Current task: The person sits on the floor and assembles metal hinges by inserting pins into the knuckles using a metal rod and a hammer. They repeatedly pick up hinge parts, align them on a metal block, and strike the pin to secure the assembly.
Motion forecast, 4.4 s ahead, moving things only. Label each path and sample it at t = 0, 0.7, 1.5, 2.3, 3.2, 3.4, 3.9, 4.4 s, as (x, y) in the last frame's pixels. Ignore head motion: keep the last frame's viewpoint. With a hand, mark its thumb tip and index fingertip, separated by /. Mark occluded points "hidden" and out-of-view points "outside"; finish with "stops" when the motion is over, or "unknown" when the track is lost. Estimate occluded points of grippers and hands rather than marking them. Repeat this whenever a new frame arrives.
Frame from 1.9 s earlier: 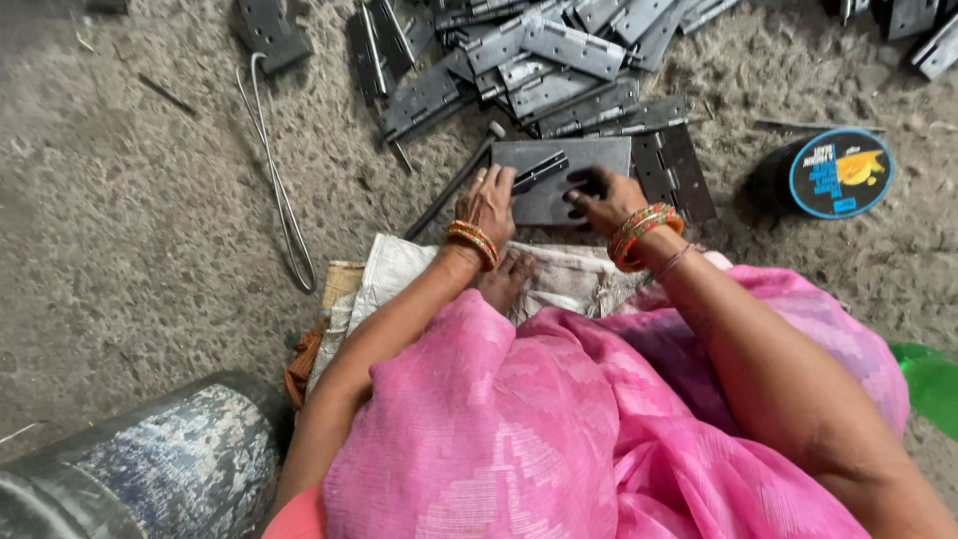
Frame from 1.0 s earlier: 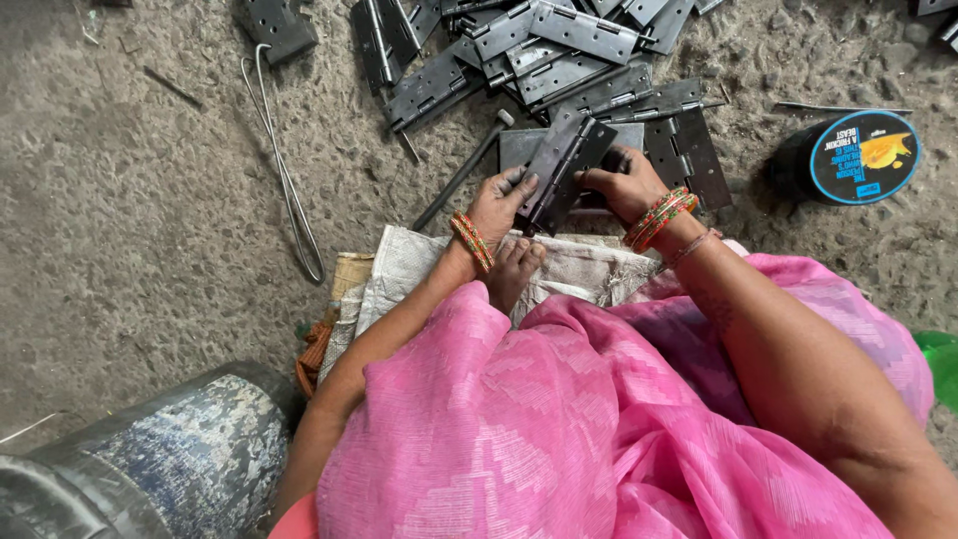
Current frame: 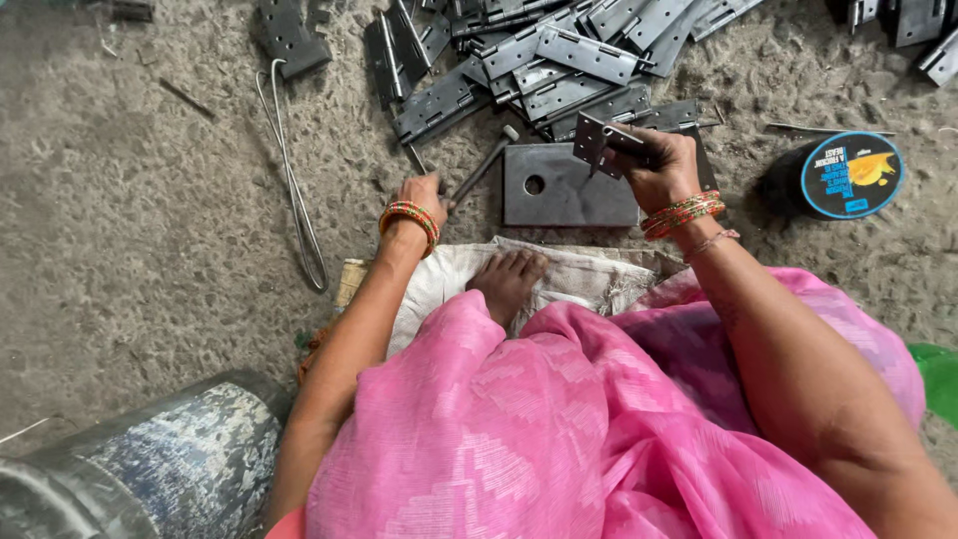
metal rod hammer with round head: (473, 177) (470, 172) (479, 82) (390, 181) (564, 139) (552, 123) (537, 107) (221, 5)
dark steel hinge: (614, 147) (613, 150) (589, 154) (592, 149) (600, 150) (592, 147) stops
left hand: (453, 199)/(439, 188) (443, 209)/(432, 192) (467, 173)/(466, 126) (500, 231)/(505, 199) (512, 205)/(513, 172) (525, 157)/(517, 127) (504, 215)/(504, 183) (320, 145)/(305, 82)
right hand: (611, 156)/(613, 132) (613, 158)/(609, 132) (592, 165)/(583, 146) (598, 160)/(588, 138) (590, 160)/(585, 137) (593, 154)/(590, 133) (586, 155)/(583, 134) (585, 154)/(583, 134)

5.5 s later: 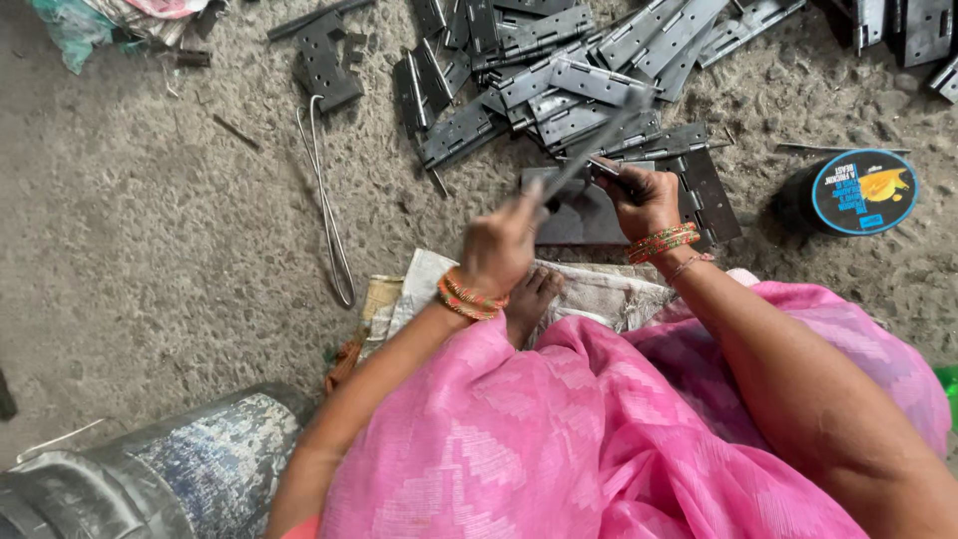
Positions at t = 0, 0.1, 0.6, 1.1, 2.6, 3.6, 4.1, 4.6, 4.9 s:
metal rod hammer with round head: (578, 160) (570, 178) (118, 167) (523, 82) (435, 176) (452, 170) (448, 183) stops
dark steel hinge: (614, 178) (613, 183) (599, 172) (598, 176) (715, 194) (716, 204) stops
dark steel hinge: (669, 142) (669, 142) (669, 142) (669, 142) (669, 142) (636, 142) (651, 101) (528, 164) (562, 152)
left hand: (541, 207)/(539, 173) (547, 217)/(543, 193) (372, 218)/(343, 171) (496, 165)/(487, 132) (450, 211)/(434, 206) (474, 220)/(463, 209) (525, 197)/(520, 192) (554, 170)/(539, 177) (554, 176)/(550, 156)
right hand: (600, 179)/(597, 161) (600, 183)/(598, 169) (603, 177)/(603, 168) (605, 179)/(605, 168) (747, 174)/(748, 155) (709, 141)/(719, 116) (714, 96)/(722, 85) (579, 192)/(584, 172) (704, 119)/(707, 104)

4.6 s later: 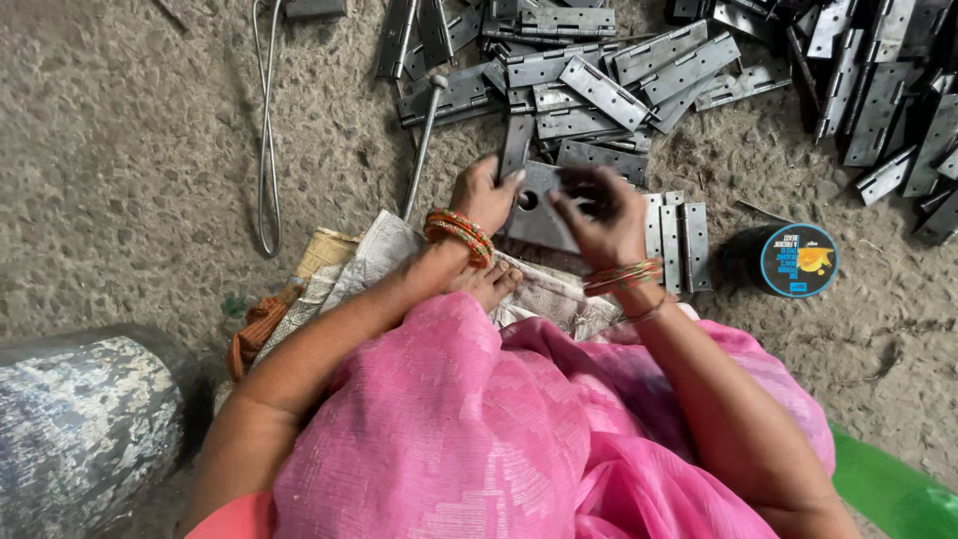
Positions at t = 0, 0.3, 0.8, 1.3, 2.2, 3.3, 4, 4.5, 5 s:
dark steel hinge: (515, 153) (567, 152) (556, 166) (537, 199) (547, 191) (573, 210) (598, 180) stops
left hand: (528, 165)/(509, 168) (535, 172)/(538, 152) (516, 182)/(528, 166) (505, 207)/(511, 194) (525, 215)/(519, 201) (536, 208)/(543, 215) (432, 166)/(419, 158) (425, 188)/(399, 165) (410, 163)/(389, 148)
right hand: (554, 196)/(562, 176) (677, 159)/(682, 146) (637, 174)/(639, 159) (611, 188)/(611, 173) (551, 219)/(563, 206) (603, 194)/(594, 200) (600, 189)/(602, 164) (596, 191)/(599, 166) (590, 192)/(592, 168)

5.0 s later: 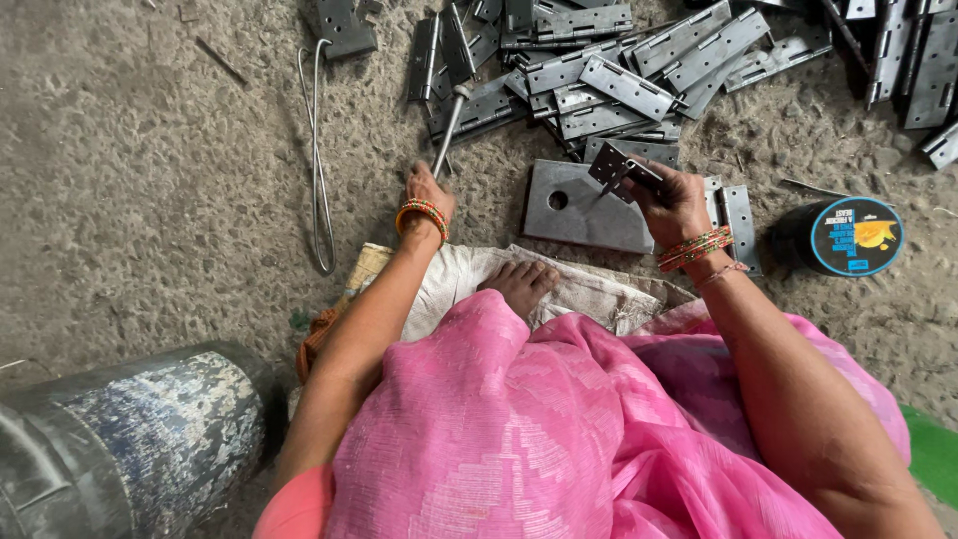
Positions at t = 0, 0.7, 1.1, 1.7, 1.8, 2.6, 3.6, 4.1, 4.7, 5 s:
metal rod hammer with round head: (443, 150) (450, 132) outside (586, 119) outside (485, 114) (416, 146) (415, 166) stops
dark steel hinge: (624, 172) (621, 176) (618, 182) (626, 176) (622, 178) (633, 182) (740, 196) stops
dark steel hinge: (638, 151) (638, 151) (638, 151) (638, 151) (638, 151) (638, 151) (638, 151) (638, 151) (642, 158) (616, 114)
left hand: (446, 176)/(426, 163) (446, 153)/(437, 151) (198, 101)/(180, 37) (544, 160)/(547, 140) (472, 102)/(476, 63) (474, 152)/(467, 142) (452, 171)/(448, 145) (594, 163)/(614, 150) (603, 160)/(611, 155) (588, 145)/(584, 127)
right hand: (625, 186)/(625, 162) (618, 187)/(617, 162) (602, 186)/(596, 163) (615, 186)/(613, 163) (615, 187)/(612, 166) (634, 179)/(636, 157) (751, 149)/(758, 121) (720, 162)/(717, 141) (708, 166)/(703, 145) (691, 172)/(684, 155)

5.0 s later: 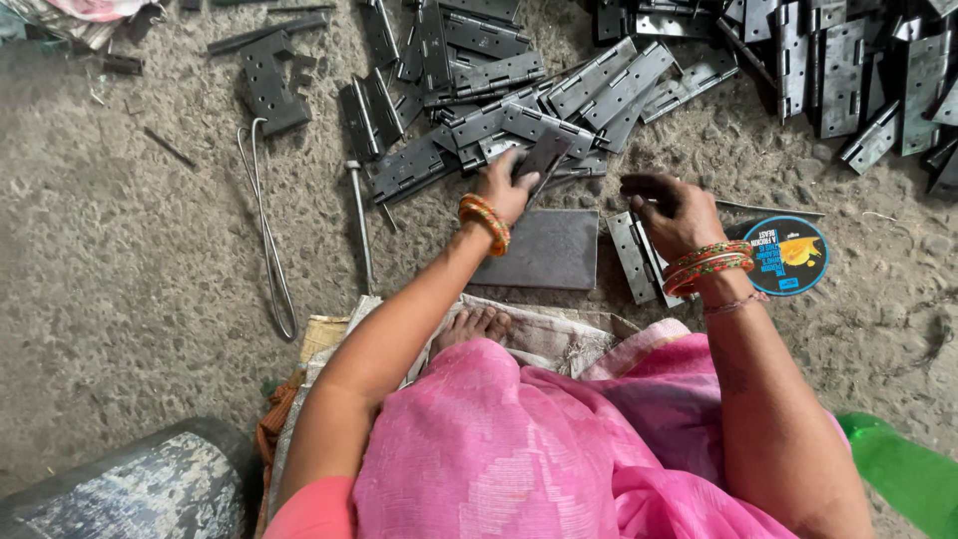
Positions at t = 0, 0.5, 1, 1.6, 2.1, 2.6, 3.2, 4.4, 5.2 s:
dark steel hinge: (542, 159) (542, 162) (530, 236) (524, 233) (548, 244) (515, 265) (538, 255) (561, 223) (577, 212)
left hand: (537, 178)/(531, 161) (535, 186)/(526, 158) (508, 256)/(524, 225) (495, 254)/(512, 221) (537, 263)/(536, 236) (522, 281)/(523, 254) (515, 307)/(513, 257) (488, 235)/(489, 227) (479, 240)/(479, 234)
right hand: (633, 198)/(625, 181) (636, 199)/(631, 185) (621, 215)/(613, 202) (590, 228)/(587, 215) (552, 238)/(563, 234) (548, 237)/(546, 230) (554, 252)/(553, 237) (567, 220)/(567, 204) (585, 215)/(588, 196)

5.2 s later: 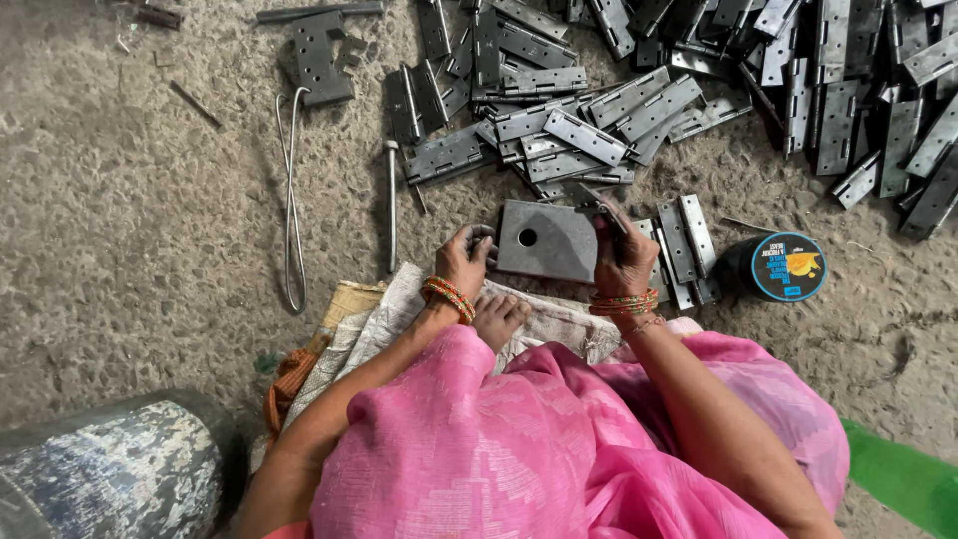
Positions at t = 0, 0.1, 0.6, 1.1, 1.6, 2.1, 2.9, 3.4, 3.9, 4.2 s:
dark steel hinge: (606, 211) (610, 216) (621, 224) (648, 221) (685, 234) (678, 238) stops
dark steel hinge: (445, 153) (445, 153) (445, 153) (445, 153) (445, 153) (448, 154) (506, 188) (552, 233) (586, 231) (602, 230)
left hand: (491, 240)/(490, 234) (490, 241)/(488, 235) (491, 248)/(488, 239) (498, 248)/(495, 239) (501, 249)/(499, 240) (441, 169)/(436, 148) (493, 209)/(485, 191) (526, 263)/(537, 223) (587, 242)/(576, 225) (589, 248)/(577, 240)
right hand: (600, 223)/(606, 205) (607, 226)/(604, 207) (611, 225)/(611, 203) (658, 226)/(658, 218) (690, 202)/(709, 179) (583, 263)/(579, 250) (574, 256)/(571, 245) (570, 279)/(567, 269) (598, 210)/(593, 213) (613, 214)/(596, 215)

